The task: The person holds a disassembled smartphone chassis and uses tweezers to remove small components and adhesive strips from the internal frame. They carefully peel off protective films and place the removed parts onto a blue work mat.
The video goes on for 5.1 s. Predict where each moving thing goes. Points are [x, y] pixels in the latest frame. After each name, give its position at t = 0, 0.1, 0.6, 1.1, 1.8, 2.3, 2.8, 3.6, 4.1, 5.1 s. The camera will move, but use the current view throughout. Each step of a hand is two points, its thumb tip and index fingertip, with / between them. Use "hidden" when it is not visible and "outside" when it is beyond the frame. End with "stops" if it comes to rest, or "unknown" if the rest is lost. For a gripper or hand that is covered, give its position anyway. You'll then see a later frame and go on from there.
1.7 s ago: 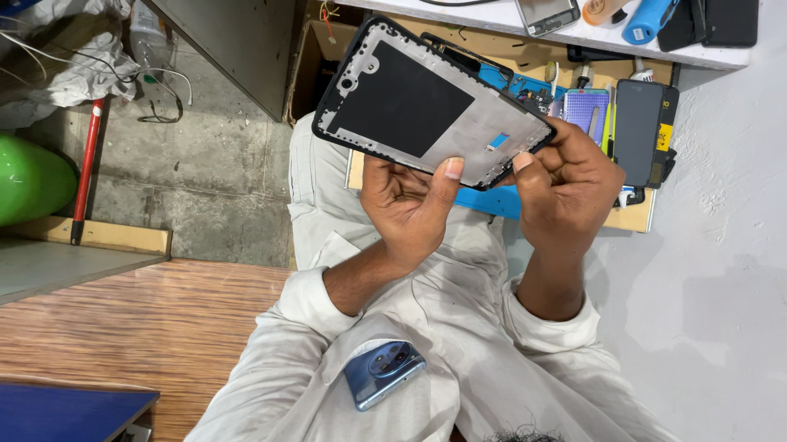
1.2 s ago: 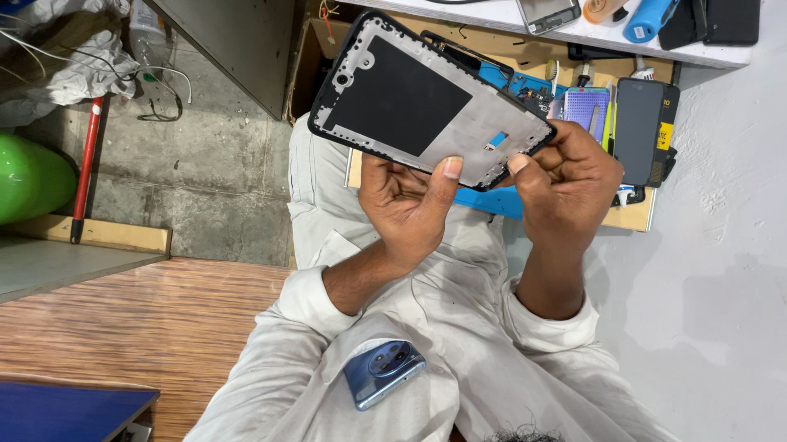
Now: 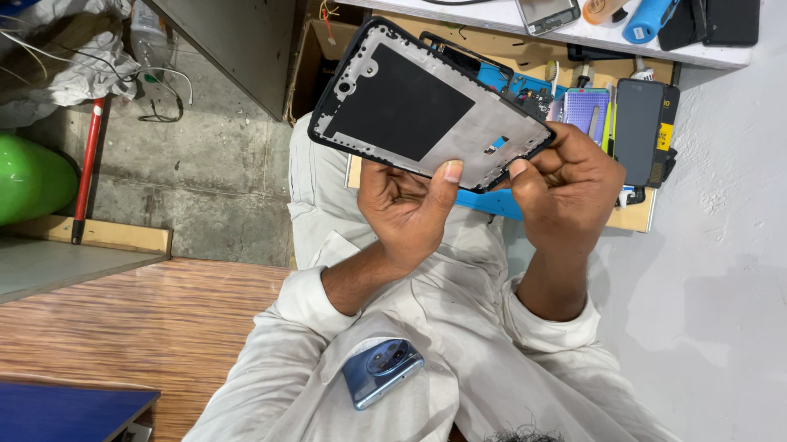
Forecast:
smartphone chassis: [428, 106] [428, 107] [425, 97] [429, 107] [429, 92] [407, 125] [374, 138] [396, 137] [398, 135] [363, 205]
left hand: [450, 170]/[415, 135] [451, 173]/[416, 136] [444, 166]/[412, 135] [452, 171]/[419, 142] [433, 136]/[409, 106] [398, 162]/[412, 88] [353, 148]/[416, 71] [399, 136]/[445, 107] [399, 129]/[446, 107] [393, 246]/[410, 155]
right hand: [523, 168]/[526, 126] [521, 161]/[519, 137] [535, 163]/[528, 119] [525, 168]/[525, 122] [550, 161]/[510, 138] [484, 179]/[493, 150] [472, 201]/[474, 199] [459, 228]/[443, 219] [450, 220]/[446, 215] [458, 205]/[483, 173]

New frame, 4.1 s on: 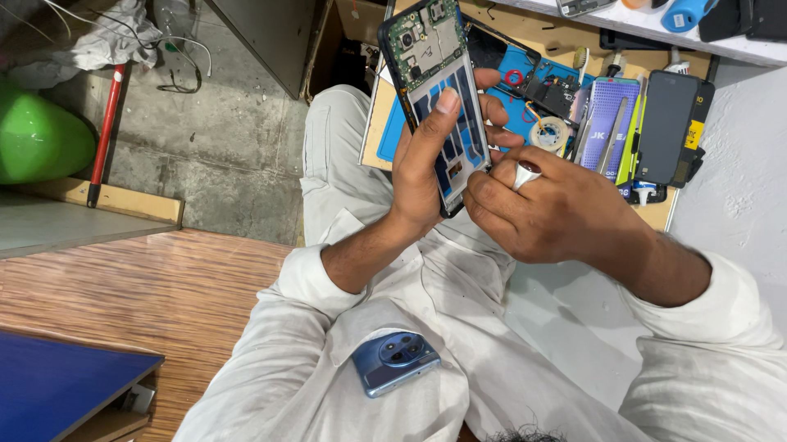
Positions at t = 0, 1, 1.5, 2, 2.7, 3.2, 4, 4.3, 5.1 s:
smartphone chassis: [437, 106] [397, 177] [403, 213] [390, 223] [397, 238] [413, 269] [395, 232] [393, 231] [399, 239]
left hand: [440, 98]/[488, 78] [432, 216]/[454, 123] [447, 236]/[448, 132] [430, 250]/[432, 149] [444, 267]/[441, 165] [471, 288]/[467, 188] [440, 261]/[433, 159] [437, 258]/[428, 158] [446, 262]/[438, 164]
right hand: [484, 198]/[481, 193] [492, 184]/[521, 151] [482, 182]/[501, 174] [489, 184]/[506, 181] [479, 190]/[500, 183] [475, 188]/[496, 180] [485, 189]/[497, 185] [474, 191]/[500, 187] [476, 195]/[497, 187]

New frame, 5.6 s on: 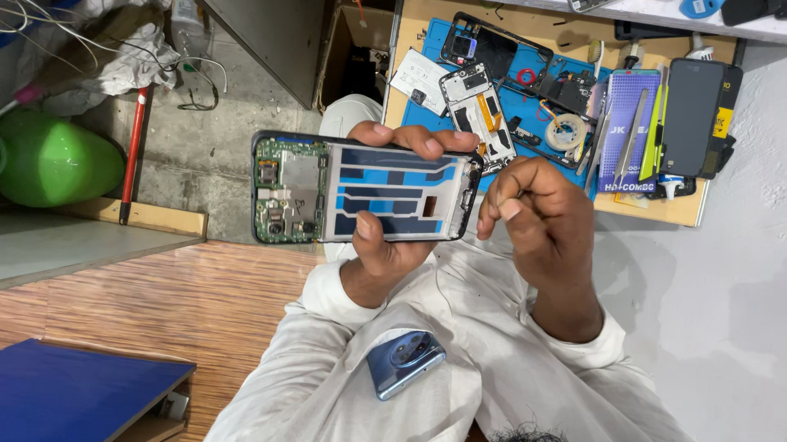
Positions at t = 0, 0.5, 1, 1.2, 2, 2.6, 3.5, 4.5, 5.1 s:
smartphone chassis: [364, 190] [370, 232] [371, 213] [367, 209] [357, 183] [365, 238] [367, 151] [367, 152] [377, 156]
left hand: [366, 224]/[390, 144] [401, 260]/[399, 168] [383, 245]/[399, 160] [374, 243]/[393, 156] [351, 216]/[384, 139] [399, 262]/[387, 172] [342, 159]/[392, 115] [350, 165]/[402, 118] [399, 190]/[432, 133]
right hand: [510, 198]/[502, 203] [469, 206]/[483, 196] [482, 195]/[496, 195] [497, 189]/[508, 189] [482, 233]/[498, 221] [454, 216]/[474, 218] [505, 209]/[514, 199] [490, 221]/[494, 223] [471, 225]/[469, 219]

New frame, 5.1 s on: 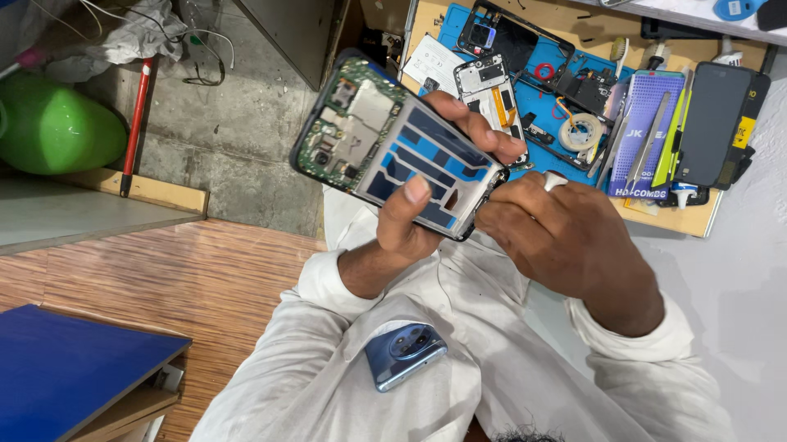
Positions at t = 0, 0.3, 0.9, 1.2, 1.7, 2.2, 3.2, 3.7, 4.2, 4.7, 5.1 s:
smartphone chassis: [398, 147] [394, 147] [400, 155] [396, 157] [393, 173] [376, 154] [307, 147] [337, 150] [419, 121] [434, 117] [436, 114]
small green circuit board with black cable: [568, 162] [568, 162] [568, 162] [568, 162] [568, 162] [568, 162] [568, 162] [568, 162] [543, 196] [587, 166] [637, 150]
left hand: [422, 183]/[458, 125] [420, 183]/[458, 121] [433, 195]/[462, 127] [427, 193]/[455, 124] [430, 211]/[452, 142] [401, 190]/[426, 128] [244, 158]/[330, 109] [277, 152]/[366, 116] [354, 96]/[472, 89] [368, 91]/[492, 91] [370, 89]/[494, 88]
right hand: [488, 222]/[488, 216] [494, 223]/[493, 215] [481, 220]/[489, 201] [487, 211]/[500, 205] [486, 215]/[497, 207] [538, 177]/[526, 186] [588, 175]/[586, 169] [534, 181]/[540, 165] [546, 202]/[554, 202] [602, 180]/[603, 171] [655, 159]/[648, 159]

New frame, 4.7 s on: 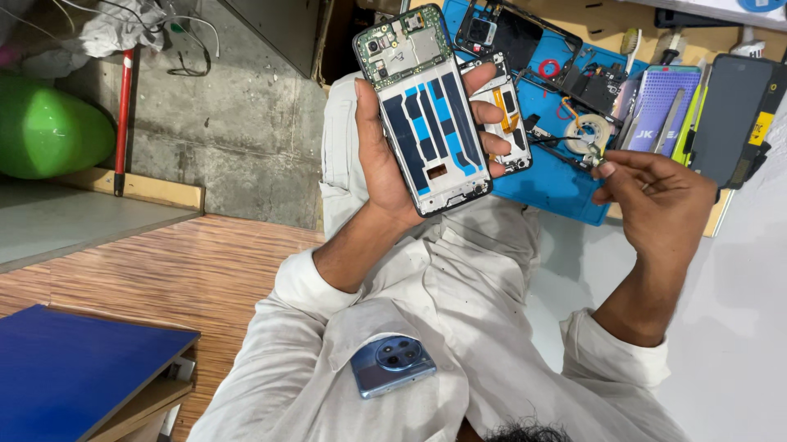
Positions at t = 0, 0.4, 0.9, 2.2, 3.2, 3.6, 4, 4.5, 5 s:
smartphone chassis: [423, 110] [425, 107] [480, 140] [485, 114] [470, 116] [512, 148] [512, 152] [498, 148] [481, 130]
small green circuit board with black cable: [592, 155] [644, 139] [664, 135] [488, 204] [631, 141] [577, 152] [566, 181] [565, 185] [591, 150]
left hand: [349, 86]/[485, 79] [352, 83]/[487, 75] [420, 103]/[545, 124] [434, 68]/[549, 98] [416, 80]/[528, 90] [479, 107]/[560, 150] [489, 112]/[554, 136] [461, 82]/[560, 141] [437, 78]/[539, 120]
right hand: [608, 166]/[610, 156] [667, 145]/[659, 144] [684, 144]/[669, 138] [503, 220]/[510, 202] [607, 157]/[650, 143] [555, 170]/[596, 139] [597, 168]/[622, 141] [556, 188]/[575, 169] [593, 161]/[598, 146]

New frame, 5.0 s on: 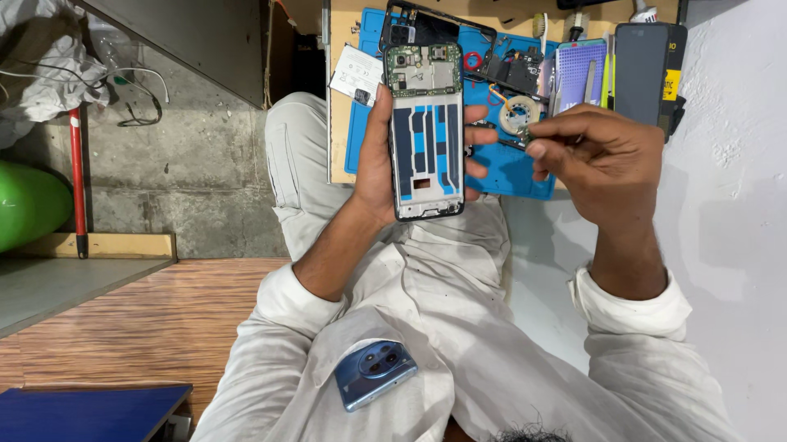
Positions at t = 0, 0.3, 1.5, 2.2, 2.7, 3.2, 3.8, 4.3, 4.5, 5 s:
smartphone chassis: [427, 131] [437, 115] [438, 116] [426, 118] stops
small green circuit board with black cable: [526, 135] [479, 192] [441, 204] [438, 201] [440, 203] [447, 207] [443, 207] stops
left hand: [375, 88]/[480, 114] [379, 78]/[488, 95] [378, 76]/[487, 98] [364, 76]/[467, 88] [361, 77]/[465, 88] [365, 86]/[473, 93] [363, 87]/[471, 95] [360, 82]/[461, 90] stops
right hand: [536, 145]/[537, 130] [494, 186]/[490, 173] [460, 224]/[459, 206] [446, 228]/[456, 201] [446, 222]/[450, 204] [458, 219]/[458, 208] [455, 217]/[456, 203] stops

